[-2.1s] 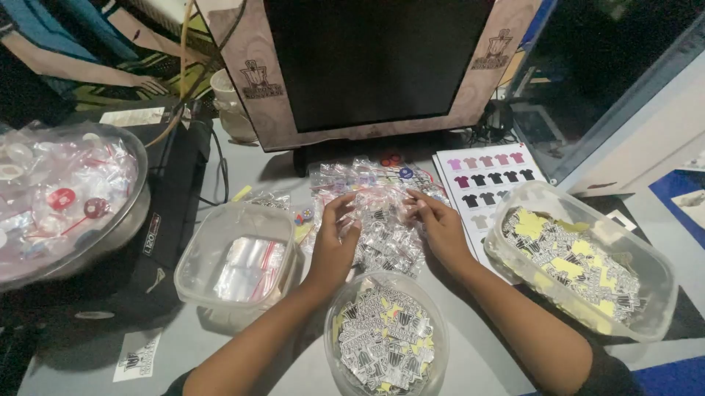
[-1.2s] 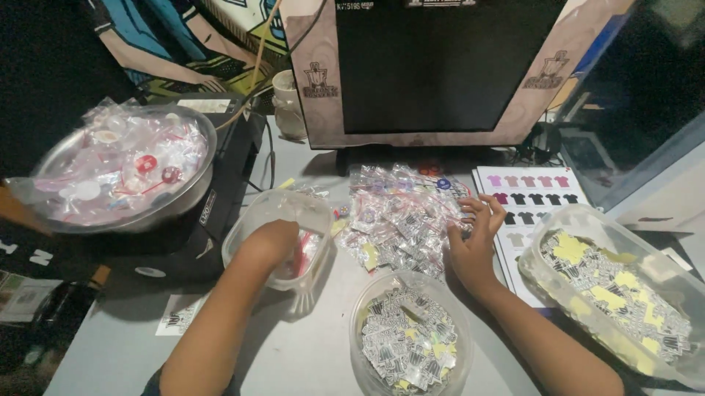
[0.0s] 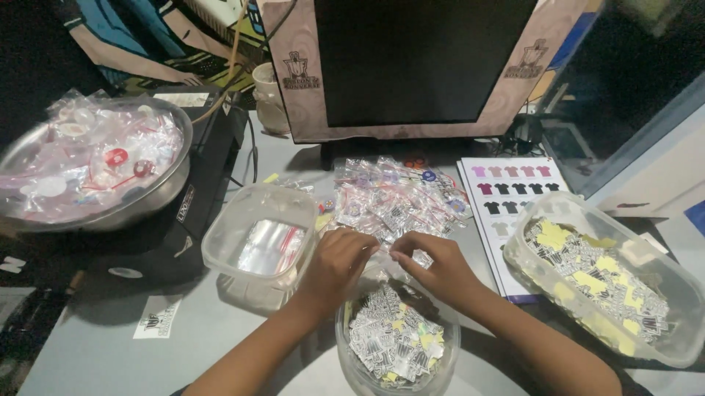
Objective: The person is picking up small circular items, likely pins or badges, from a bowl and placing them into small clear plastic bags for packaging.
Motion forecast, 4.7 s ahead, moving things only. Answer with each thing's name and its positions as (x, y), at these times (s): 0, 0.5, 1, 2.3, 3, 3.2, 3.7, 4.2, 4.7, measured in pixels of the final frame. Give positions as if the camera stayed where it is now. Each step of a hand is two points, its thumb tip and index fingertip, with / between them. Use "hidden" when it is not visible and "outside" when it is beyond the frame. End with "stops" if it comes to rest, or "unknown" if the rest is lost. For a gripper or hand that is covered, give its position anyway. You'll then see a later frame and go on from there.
small clear zip bag with red seal: (382, 257) (383, 250) (380, 250) (379, 252) (371, 240) (369, 234) (374, 234) (376, 238) (380, 244)
left hand: (377, 251)/(379, 247) (374, 253)/(374, 238) (390, 271)/(381, 232) (386, 264)/(377, 239) (375, 248)/(361, 224) (377, 252)/(364, 225) (379, 254)/(368, 224) (379, 256)/(375, 225) (385, 262)/(383, 236)
right hand: (392, 257)/(390, 249) (393, 259)/(391, 249) (392, 259)/(397, 262) (398, 252)/(391, 248) (398, 259)/(402, 254) (394, 228)/(401, 222) (386, 228)/(393, 226) (381, 249)/(379, 233) (381, 253)/(389, 250)

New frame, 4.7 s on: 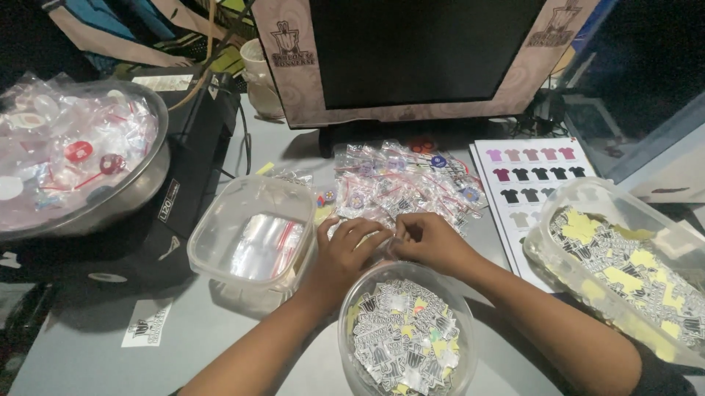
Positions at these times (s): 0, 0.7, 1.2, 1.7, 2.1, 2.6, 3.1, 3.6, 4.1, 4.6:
small clear zip bag with red seal: (386, 242) (383, 244) (384, 241) (390, 247) (385, 242) (371, 233) (373, 232) (377, 237) (382, 239) (385, 244)
small black-and-white sticker: hidden hidden hidden hidden hidden hidden (396, 295) (407, 220) (393, 236) (391, 242)
left hand: (392, 263)/(389, 233) (393, 261)/(386, 230) (391, 261)/(386, 228) (400, 263)/(391, 233) (395, 257)/(387, 226) (383, 249)/(375, 219) (382, 249)/(373, 221) (387, 256)/(378, 220) (388, 257)/(381, 222) (390, 258)/(386, 226)
right hand: (388, 252)/(396, 248) (389, 240)/(390, 240) (391, 243)/(388, 241) (395, 249)/(394, 242) (387, 244)/(383, 237) (398, 320)/(411, 304) (398, 309)/(405, 304) (411, 218)/(410, 217) (395, 240)/(397, 237) (398, 250)/(399, 244)

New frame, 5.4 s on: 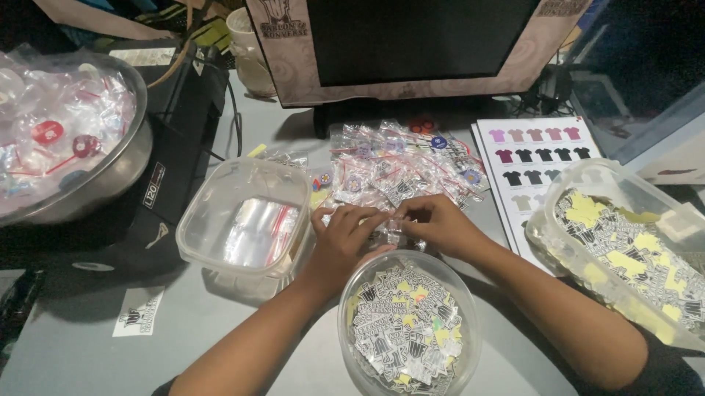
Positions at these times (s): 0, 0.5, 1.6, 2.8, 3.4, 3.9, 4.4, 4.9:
small clear zip bag with red seal: (387, 232) (392, 232) (378, 226) (381, 230) (381, 228) (389, 229) (365, 210) (366, 210)
left hand: (394, 248)/(387, 214) (397, 250)/(391, 215) (388, 244)/(377, 202) (371, 225)/(364, 207) (378, 229)/(369, 208) (393, 251)/(392, 214) (368, 222)/(361, 204) (371, 226)/(364, 194)
right hand: (395, 233)/(390, 230) (393, 237)/(395, 228) (402, 227)/(401, 221) (398, 238)/(396, 230) (402, 238)/(395, 231) (396, 236)/(389, 223) (388, 267)/(388, 261) (366, 298)/(387, 294)

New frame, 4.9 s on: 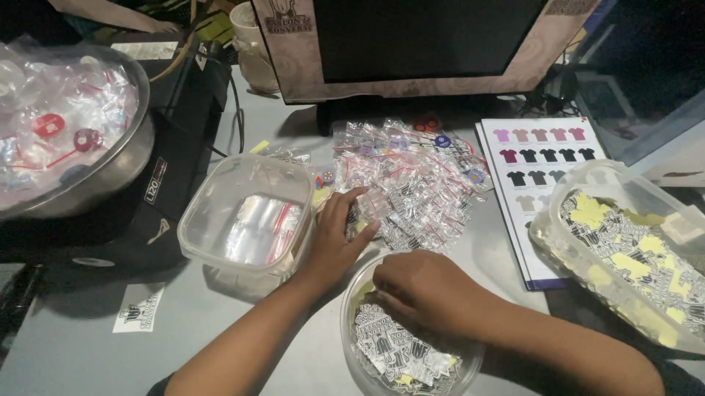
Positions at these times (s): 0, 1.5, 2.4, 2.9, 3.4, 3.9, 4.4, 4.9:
small clear zip bag with red seal: (370, 208) (386, 225) stops
small black-and-white sticker: (374, 296) (397, 222) (401, 224) (392, 218) (394, 224) (390, 224) hidden hidden
left hand: (375, 224)/(368, 191) (391, 243)/(386, 210) (392, 242)/(385, 209) (390, 238)/(383, 204) (392, 242)/(387, 211) (392, 241)/(385, 211) (394, 243)/(387, 208) (397, 246)/(389, 209)
right hand: (369, 297)/(390, 293) (397, 230)/(401, 227) (402, 236)/(408, 235) (397, 216)/(400, 227) (401, 228)/(403, 221) (395, 225)/(395, 219) (394, 224)/(395, 195) (393, 225)/(398, 215)

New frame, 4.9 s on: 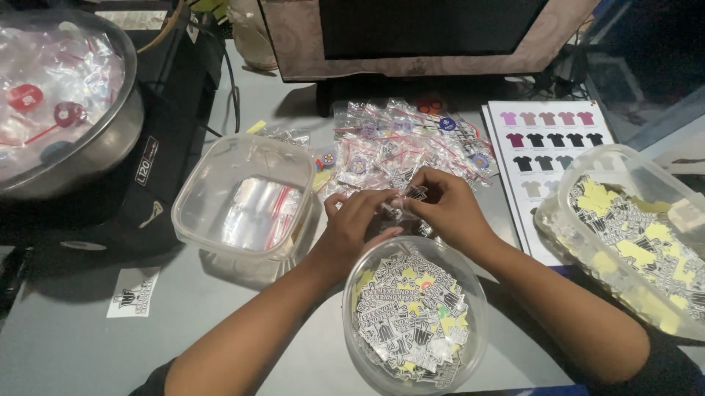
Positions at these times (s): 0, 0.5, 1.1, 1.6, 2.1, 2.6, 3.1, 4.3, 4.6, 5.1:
small clear zip bag with red seal: (393, 212) (393, 216) (394, 216) (395, 215) (393, 210) (394, 211) (392, 211) (397, 212) (402, 197) (433, 158)
left hand: (401, 232)/(394, 194) (384, 216)/(382, 211) (387, 215)/(385, 211) (390, 216)/(387, 208) (386, 223)/(383, 190) (386, 220)/(379, 189) (386, 219)/(377, 189) (387, 216)/(377, 189) (378, 206)/(370, 187) (391, 228)/(384, 203)
right hand: (397, 210)/(403, 200) (400, 215)/(399, 209) (403, 223)/(402, 216) (402, 215)/(401, 204) (407, 213)/(404, 201) (410, 222)/(402, 210) (408, 222)/(406, 215) (405, 217)/(399, 208) (422, 184)/(415, 174) (484, 135)/(483, 111)

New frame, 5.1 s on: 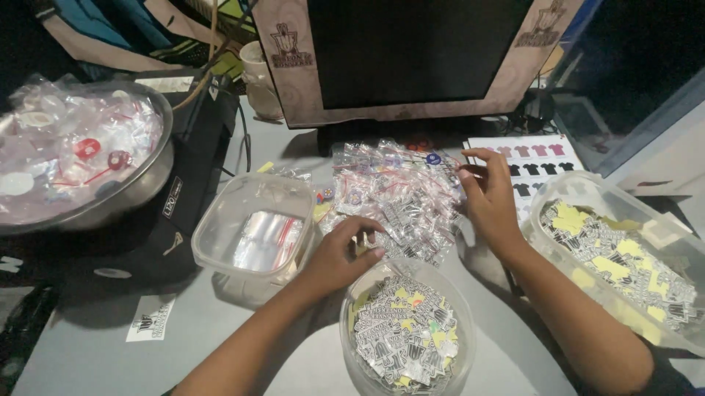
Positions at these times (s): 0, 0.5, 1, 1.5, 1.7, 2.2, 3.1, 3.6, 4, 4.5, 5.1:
small clear zip bag with red seal: hidden hidden (284, 237) (280, 223) (300, 199) (379, 236) (402, 271) (406, 283) (408, 285) (414, 292) (412, 295)
left hand: (383, 254)/(379, 233) (361, 257)/(367, 236) (277, 260)/(275, 245) (256, 230)/(270, 213) (269, 230)/(287, 191) (387, 254)/(387, 222) (399, 272)/(399, 257) (417, 301)/(398, 297) (403, 296)/(392, 300) (414, 305)/(399, 307) (408, 301)/(403, 303)
right hand: (462, 174)/(460, 155) (441, 246)/(440, 225) (443, 247)/(442, 231) (446, 250)/(444, 236) (446, 250)/(444, 235) (439, 255)/(436, 241) (419, 271)/(420, 270) (412, 289)/(416, 292) (412, 294)/(416, 293) (418, 306)/(430, 312) (415, 301)/(419, 301)

